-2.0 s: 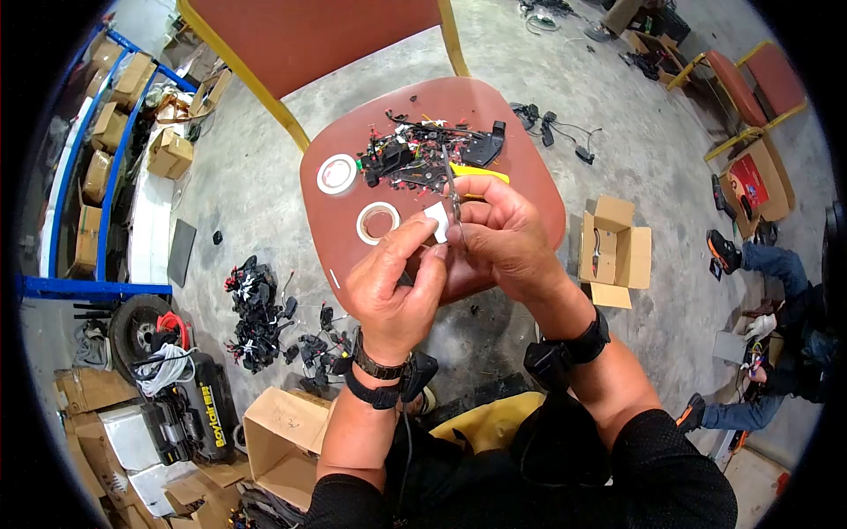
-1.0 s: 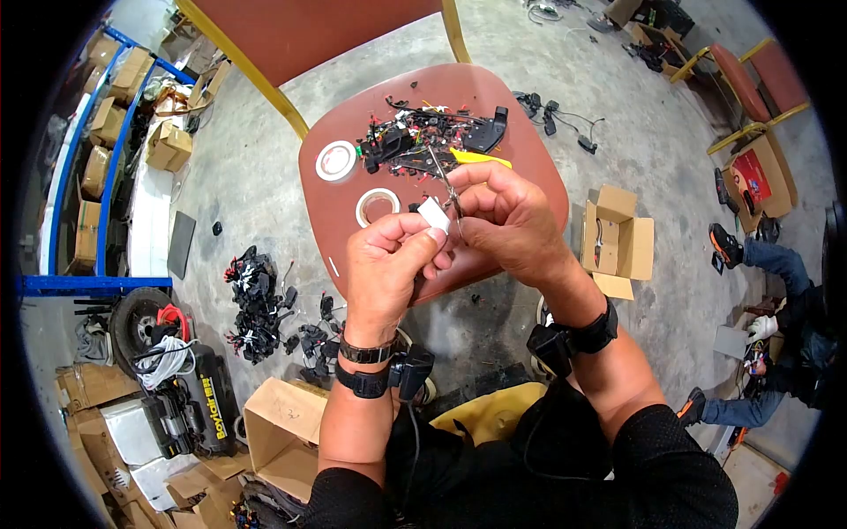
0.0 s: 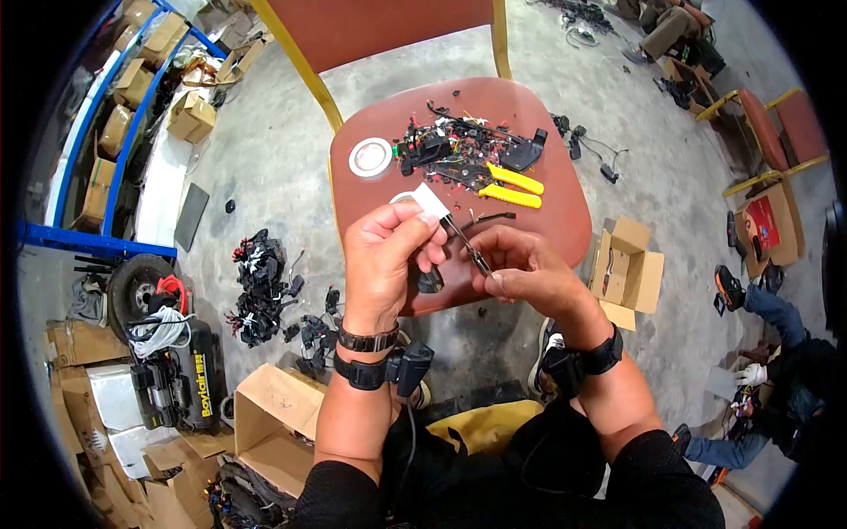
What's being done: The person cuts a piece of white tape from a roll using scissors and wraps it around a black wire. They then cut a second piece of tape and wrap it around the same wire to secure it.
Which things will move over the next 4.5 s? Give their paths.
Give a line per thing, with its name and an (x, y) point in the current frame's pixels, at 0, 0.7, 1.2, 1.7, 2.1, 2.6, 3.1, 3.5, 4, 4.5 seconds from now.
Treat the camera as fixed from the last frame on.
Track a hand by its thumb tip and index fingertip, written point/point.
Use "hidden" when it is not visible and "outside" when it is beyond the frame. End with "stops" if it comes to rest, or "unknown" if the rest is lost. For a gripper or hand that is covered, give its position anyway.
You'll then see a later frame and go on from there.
piece of white tape: (430, 202) (444, 210) stops
left hand: (428, 217)/(435, 216) (442, 224)/(448, 228) stops

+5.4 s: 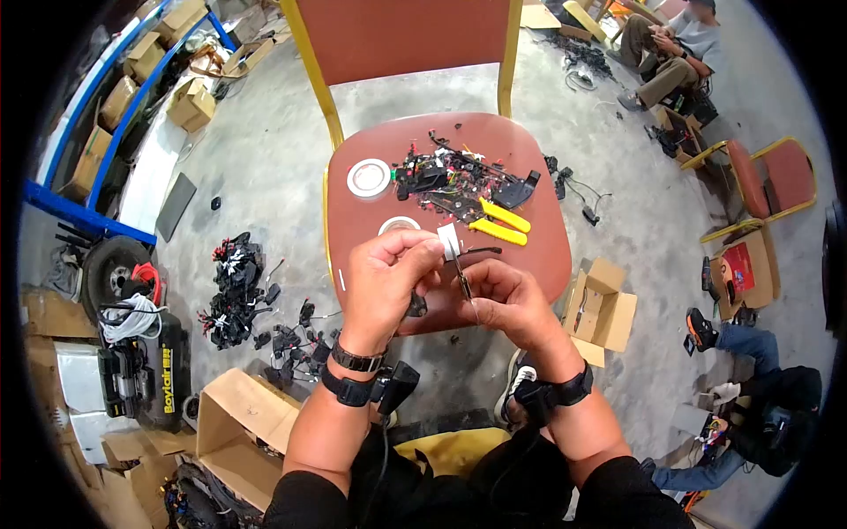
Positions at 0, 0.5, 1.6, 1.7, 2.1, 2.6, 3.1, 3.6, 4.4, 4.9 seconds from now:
small metal scissors: (462, 278) (456, 282) (458, 283) (457, 283) (458, 282) (456, 284) (457, 276) (499, 221) (493, 216) (490, 214)
piece of white tape: (449, 241) (442, 246) (443, 248) (444, 248) (445, 251) (445, 251) (444, 247) (427, 209) (419, 207) (418, 207)
left hand: (434, 245)/(442, 244) (435, 248)/(440, 254) (436, 251)/(439, 258) (436, 251)/(439, 258) (436, 253)/(441, 259) (437, 254)/(442, 260) (439, 248)/(442, 256) (420, 209)/(426, 212) (411, 204)/(418, 209) (411, 201)/(413, 212)
right hand: (468, 307)/(457, 282) (463, 311)/(456, 291) (466, 310)/(457, 290) (466, 311)/(457, 291) (465, 308)/(456, 286) (465, 308)/(454, 287) (465, 299)/(457, 280) (507, 245)/(509, 225) (509, 231)/(506, 219) (509, 228)/(509, 229)

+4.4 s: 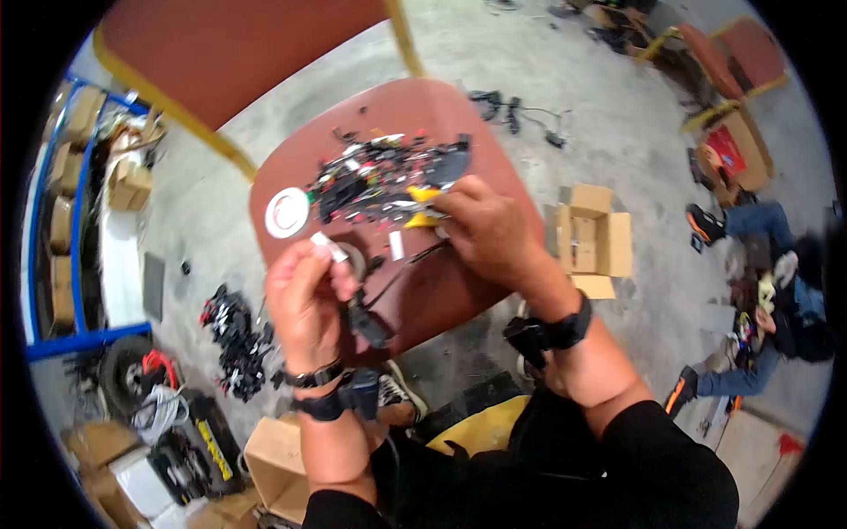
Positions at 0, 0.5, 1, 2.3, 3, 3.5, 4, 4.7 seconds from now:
piece of white tape: (328, 247) (328, 247) (329, 262) (362, 327) (362, 291) (387, 265) (374, 267) (377, 268)
left hand: (319, 249)/(328, 249) (316, 246)/(324, 255) (317, 263)/(325, 265) (352, 333)/(364, 328) (368, 304)/(364, 291) (399, 294)/(389, 268) (388, 300)/(375, 272) (393, 302)/(374, 268)
right hand: (451, 220)/(441, 208) (449, 216)/(451, 216) (682, 466)/outside (411, 342)/(399, 314) (439, 266)/(415, 245) (429, 271)/(422, 263) (416, 289)/(415, 287) (415, 275)/(405, 255)

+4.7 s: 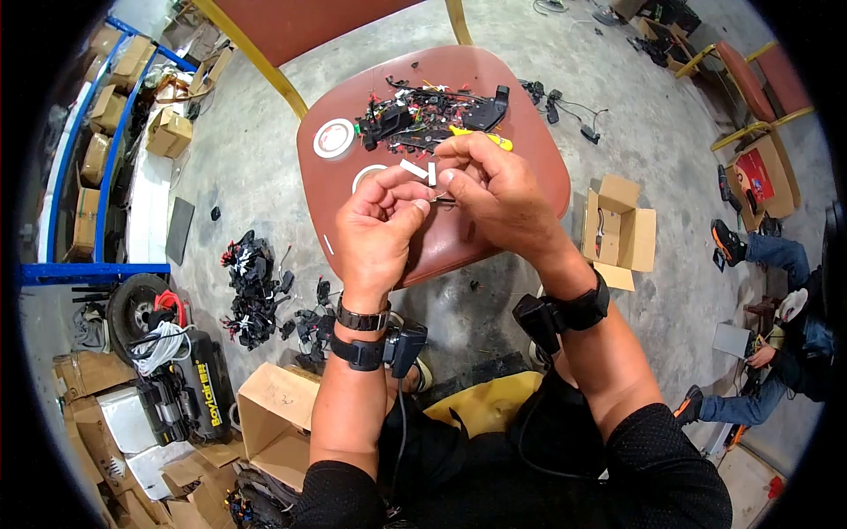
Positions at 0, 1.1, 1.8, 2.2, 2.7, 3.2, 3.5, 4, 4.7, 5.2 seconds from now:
black wire with connector: (433, 201) (436, 200) (416, 181) (416, 177) (416, 177) (416, 178) (416, 178) (420, 180) (417, 177) (436, 186)
piece of white tape: (414, 169) (441, 164) (423, 184) (422, 182) (421, 184) (421, 186) (421, 187) (420, 187) (416, 185) (437, 197)
left hand: (424, 204)/(412, 169) (425, 202)/(418, 172) (406, 182)/(405, 161) (409, 179)/(404, 158) (408, 179)/(403, 157) (410, 178)/(403, 159) (410, 178)/(402, 160) (410, 178)/(398, 156) (408, 176)/(386, 148) (428, 190)/(410, 153)
right hand: (449, 171)/(443, 154) (456, 176)/(456, 179) (436, 198)/(434, 204) (436, 196)/(431, 201) (433, 197)/(431, 201) (432, 200)/(430, 204) (431, 200)/(429, 204) (432, 199)/(427, 207) (446, 212)/(442, 205) (451, 188)/(454, 183)

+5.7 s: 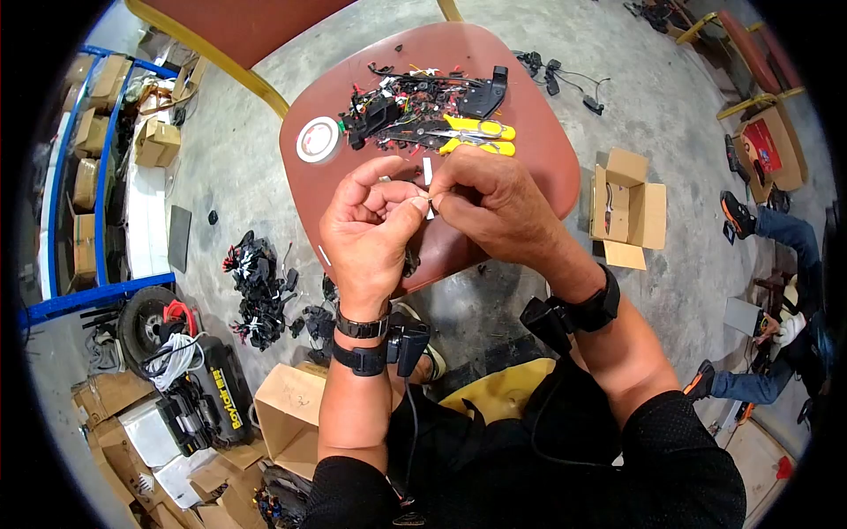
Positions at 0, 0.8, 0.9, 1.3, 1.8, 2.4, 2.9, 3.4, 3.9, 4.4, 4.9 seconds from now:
black wire with connector: (429, 197) (430, 200) (430, 198) (429, 198) (428, 216) (436, 227) (441, 229) (438, 225) (435, 222) (436, 216) (431, 214)
piece of white tape: (430, 209) (425, 194) (423, 193) (422, 194) (427, 216) (437, 224) (438, 224) (436, 222) (434, 210) stops
left hand: (421, 201)/(396, 159) (419, 199)/(399, 163) (418, 200)/(399, 164) (414, 205)/(398, 166) (423, 222)/(405, 183) (428, 234)/(426, 215) (430, 235)/(430, 220) (429, 235)/(429, 217) (429, 233)/(420, 207) (428, 225)/(402, 177) (426, 217)/(402, 172)
right hand: (442, 199)/(449, 196) (437, 215)/(441, 195) (439, 211)/(444, 193) (439, 209)/(442, 192) (444, 202)/(418, 182) (441, 206)/(415, 183) (433, 202)/(412, 188) (432, 202)/(414, 181) (432, 187)/(419, 169) (437, 191)/(424, 173) (436, 193)/(423, 175)

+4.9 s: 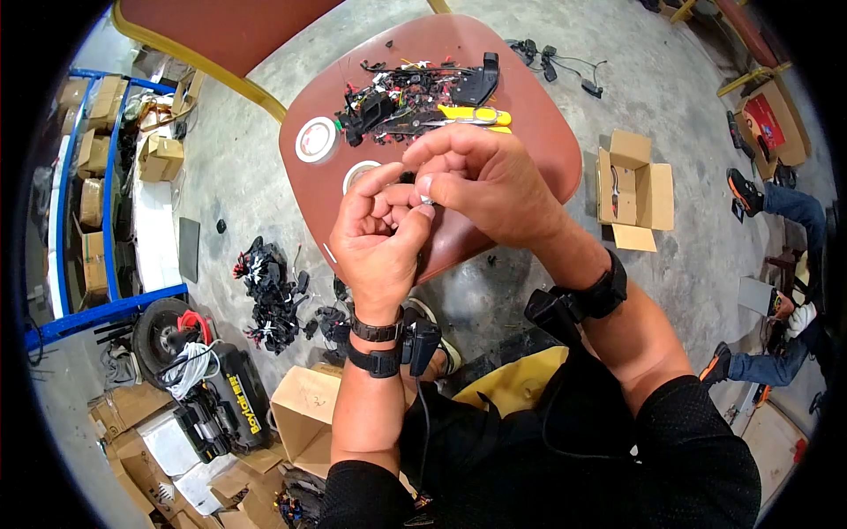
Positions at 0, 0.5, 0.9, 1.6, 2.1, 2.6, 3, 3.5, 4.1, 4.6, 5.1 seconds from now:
black wire with connector: (429, 202) (423, 199) (424, 197) (418, 194) (425, 200) (431, 207) (404, 191) (410, 181) (417, 189) (421, 199) (433, 193)
piece of white tape: (426, 200) (416, 187) (417, 184) (411, 180) (414, 182) (411, 192) (393, 181) (402, 184) (408, 181) (411, 177) (416, 171)
left hand: (424, 207)/(397, 163) (417, 204)/(384, 159) (418, 201)/(382, 156) (410, 198)/(372, 157) (413, 201)/(377, 154) (410, 195)/(378, 146) (394, 183)/(372, 151) (400, 186)/(375, 153) (405, 186)/(377, 149) (404, 188)/(376, 145) (418, 184)/(398, 147)
right hand: (431, 181)/(417, 164) (437, 193)/(432, 188) (435, 194)/(436, 191) (428, 190)/(435, 195) (427, 184)/(425, 187) (423, 185)/(423, 180) (421, 188)/(417, 185) (428, 180)/(421, 165) (424, 179)/(420, 184) (423, 181)/(419, 170) (427, 176)/(425, 173)

